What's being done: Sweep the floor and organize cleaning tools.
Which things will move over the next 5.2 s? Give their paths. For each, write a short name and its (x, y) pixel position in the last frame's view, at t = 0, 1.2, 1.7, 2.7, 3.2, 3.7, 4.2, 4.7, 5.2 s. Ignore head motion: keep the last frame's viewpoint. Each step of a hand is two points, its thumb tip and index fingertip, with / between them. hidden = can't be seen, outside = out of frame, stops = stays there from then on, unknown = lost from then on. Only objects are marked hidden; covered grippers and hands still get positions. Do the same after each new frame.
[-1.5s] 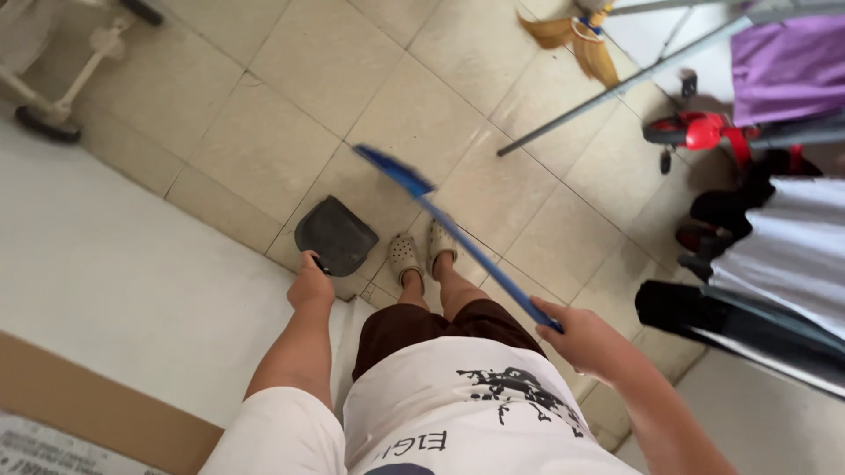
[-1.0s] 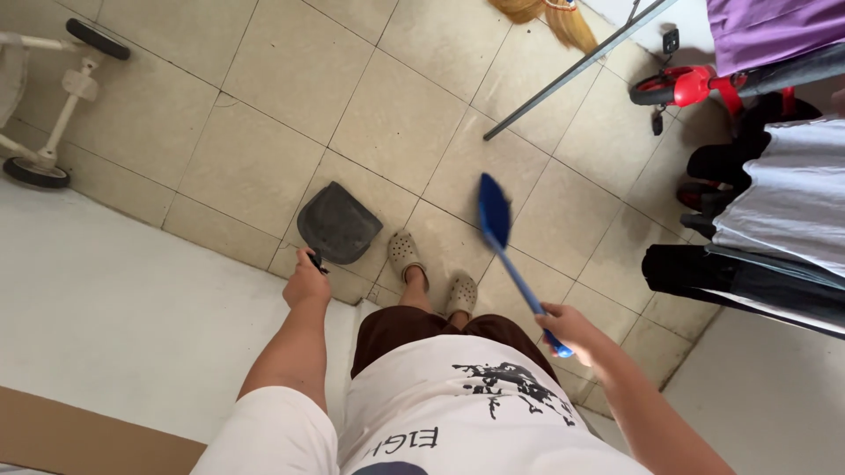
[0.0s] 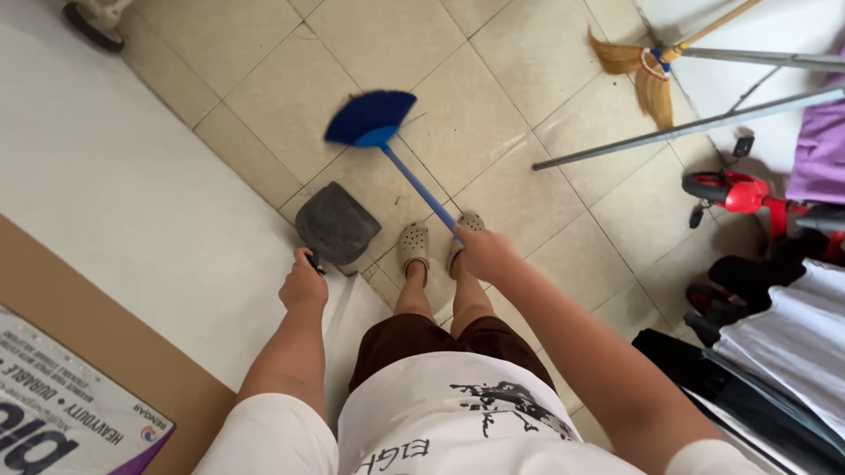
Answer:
blue plastic broom: (379, 139) (412, 180) (354, 209) (355, 190) (464, 67) (562, 155) (579, 223) outside hidden
dark gray long-handled dustpan: (335, 226) (331, 243) (334, 235) (330, 215) (341, 139) (417, 131) (469, 145) (553, 119) (736, 20)
left hand: (317, 272)/(307, 256) (325, 284)/(310, 268) (326, 284)/(315, 268) (326, 264)/(312, 245) (329, 195)/(313, 177) (376, 176)/(371, 148) (425, 149)/(429, 113) (518, 78)/outside outside
right hand: (469, 252)/(455, 226) (503, 288)/(496, 266) (528, 309)/(516, 277) (524, 301)/(515, 267) (582, 236)/(563, 240) (652, 247)/(610, 247) (717, 242)/(762, 227) unknown

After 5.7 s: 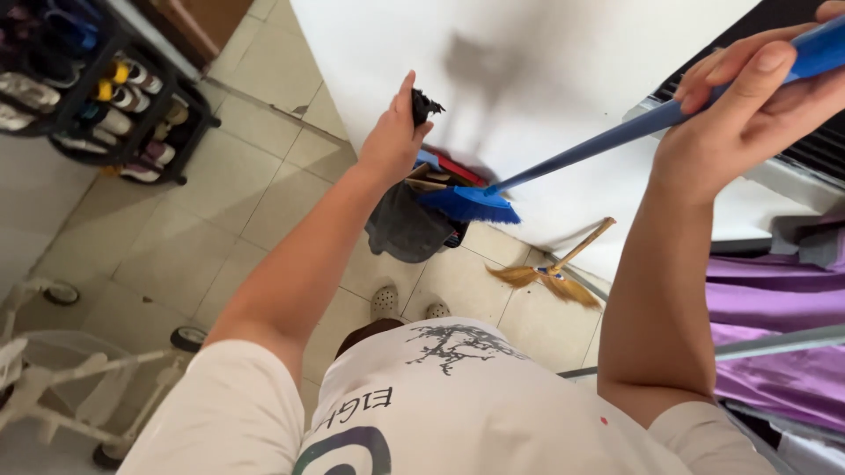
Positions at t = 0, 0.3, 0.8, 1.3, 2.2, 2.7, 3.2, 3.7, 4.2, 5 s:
blue plastic broom: (485, 194) (506, 189) (518, 194) (521, 209) (603, 327) (642, 370) (674, 356) (654, 297) (656, 286) (617, 315)
dark gray long-handled dustpan: (407, 227) (406, 237) (414, 223) (411, 231) (452, 266) (542, 334) (555, 268) (541, 243) (530, 263) (530, 263)
left hand: (429, 125)/(407, 71) (447, 99)/(426, 46) (451, 113)/(430, 61) (454, 114)/(430, 62) (538, 287)/(550, 236) (562, 329)/(584, 307) (564, 274)/(578, 264) (552, 220)/(560, 213) (562, 207)/(565, 208) (558, 318)/(563, 310)
right hand: (787, 50)/(819, 13) (820, 69)/outside (789, 91)/outside (752, 106)/(794, 89) (792, 367)/(842, 386) (763, 408)/(837, 436) (739, 385)/(762, 392) (699, 353)/(730, 353) (682, 345)/(708, 344) (620, 311)/(630, 292)

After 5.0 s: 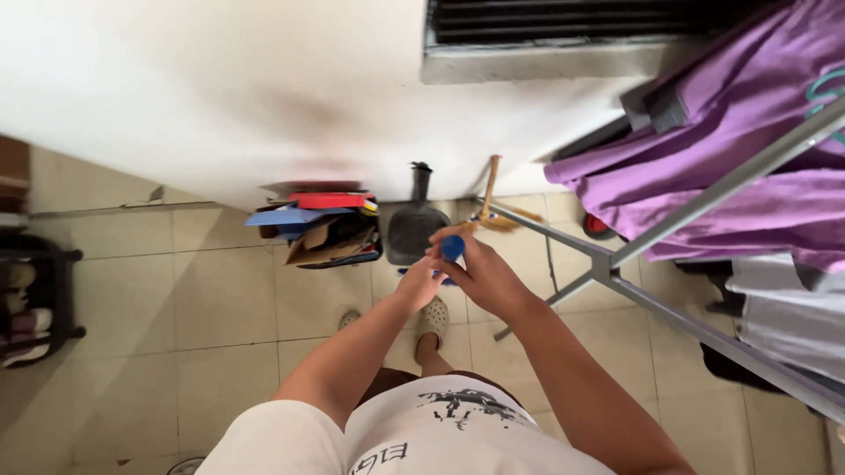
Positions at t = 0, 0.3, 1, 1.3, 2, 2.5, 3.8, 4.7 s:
blue plastic broom: (438, 268) (415, 291) (389, 305) (354, 294) (314, 275) (274, 276) (226, 267) (208, 262)
left hand: (447, 276)/(449, 266) (411, 264)/(409, 256) (346, 268)/(336, 238) (376, 295)/(360, 275) (298, 275)/(302, 261) (253, 278)/(259, 264) (203, 276)/(207, 259) (180, 275)/(183, 260)
right hand: (439, 263)/(439, 239) (414, 282)/(406, 221) (382, 282)/(375, 275) (325, 287)/(308, 267) (391, 247)/(418, 208) (398, 216)/(396, 214) (424, 218)/(428, 217) (382, 261)/(380, 268)

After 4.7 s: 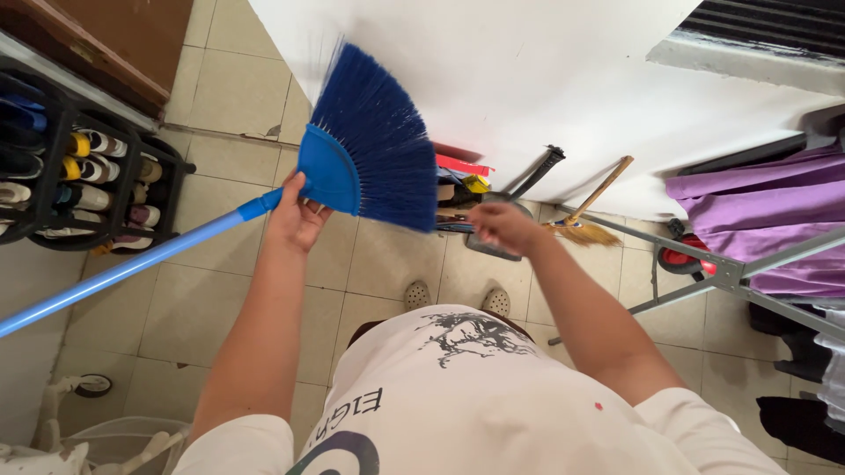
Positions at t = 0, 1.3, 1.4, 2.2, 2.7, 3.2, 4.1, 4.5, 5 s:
blue plastic broom: (323, 173) (341, 200) (345, 203) (323, 227) (285, 249) (302, 252) (324, 246) (317, 244) (327, 241)
left hand: (301, 176)/(303, 165) (318, 196)/(325, 187) (325, 196)/(333, 190) (305, 223)/(312, 214) (267, 247)/(264, 240) (287, 249)/(284, 243) (308, 243)/(309, 236) (298, 241)/(302, 233) (307, 239)/(310, 230)
right hand: (474, 217)/(468, 224) (510, 152)/(499, 142) (475, 150)/(474, 122) (469, 168)/(468, 174) (509, 192)/(513, 194) (470, 206)/(473, 204) (412, 186)/(411, 152) (426, 191)/(424, 194) (404, 183)/(401, 171)

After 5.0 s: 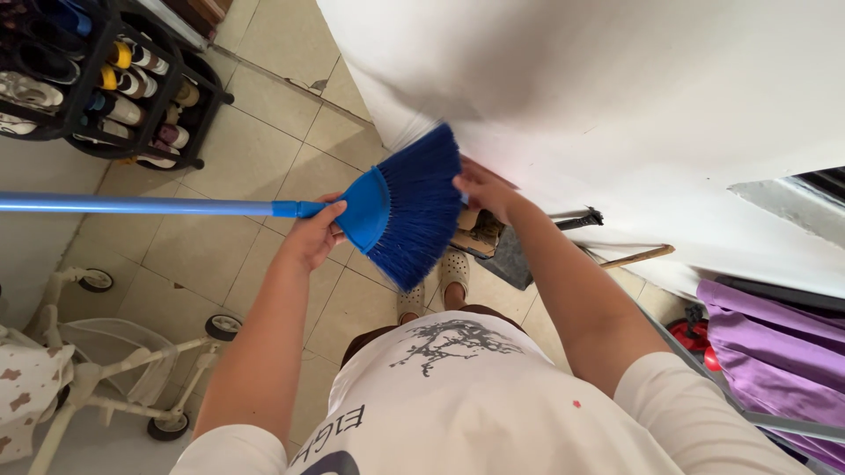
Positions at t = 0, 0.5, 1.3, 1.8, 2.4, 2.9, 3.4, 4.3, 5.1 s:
blue plastic broom: (360, 210) (347, 202) (329, 185) (335, 175) (325, 188) (340, 202) (346, 215) (389, 249) (493, 290)
left hand: (343, 204)/(346, 194) (329, 197)/(333, 189) (311, 185)/(310, 175) (317, 178)/(316, 168) (307, 186)/(302, 179) (327, 197)/(325, 187) (337, 209)/(335, 202) (397, 255)/(395, 233) (469, 255)/(475, 253)
right hand: (454, 172)/(452, 158) (500, 181)/(493, 177) (546, 178)/(538, 186) (430, 238)/(432, 244) (528, 194)/(520, 197) (484, 195)/(489, 194) (476, 202)/(461, 169) (376, 238)/(375, 192) (512, 261)/(522, 255)

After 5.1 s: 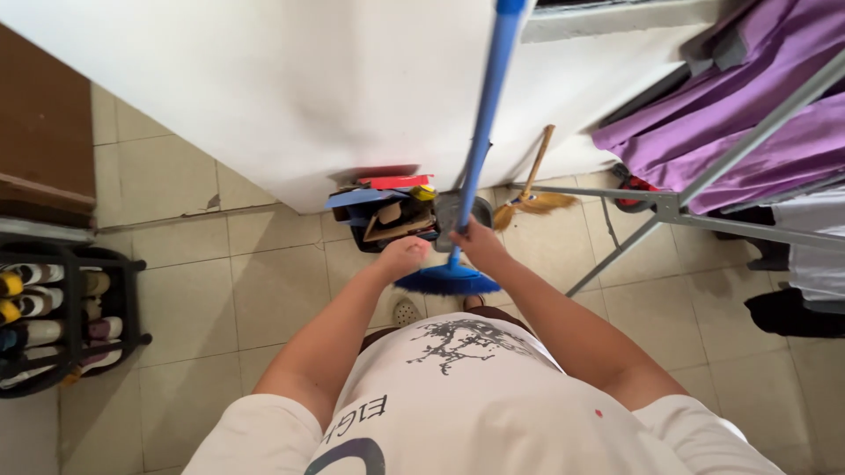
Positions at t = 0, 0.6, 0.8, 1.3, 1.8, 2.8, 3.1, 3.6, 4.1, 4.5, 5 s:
blue plastic broom: (453, 268) (492, 228) (497, 216) (487, 188) (484, 179) (459, 209) stops
left hand: (422, 254)/(426, 250) (441, 246)/(441, 239) (451, 238)/(450, 231) (462, 212)/(458, 204) (453, 201)/(449, 193) (355, 286)/(350, 278) (291, 353)/(288, 345) (237, 386)/(236, 379) (165, 348)/(167, 341) (133, 295)/(139, 287) (105, 290)/(110, 281)
right hand: (450, 234)/(457, 225) (510, 225)/(511, 218) (511, 212)/(511, 204) (501, 156)/(501, 151) (498, 118)/(506, 114) (419, 218)/(414, 221) (373, 254)/(368, 257) (292, 275)/(289, 280) (233, 255)/(233, 260) (209, 237)/(208, 242) (185, 237)/(190, 235)

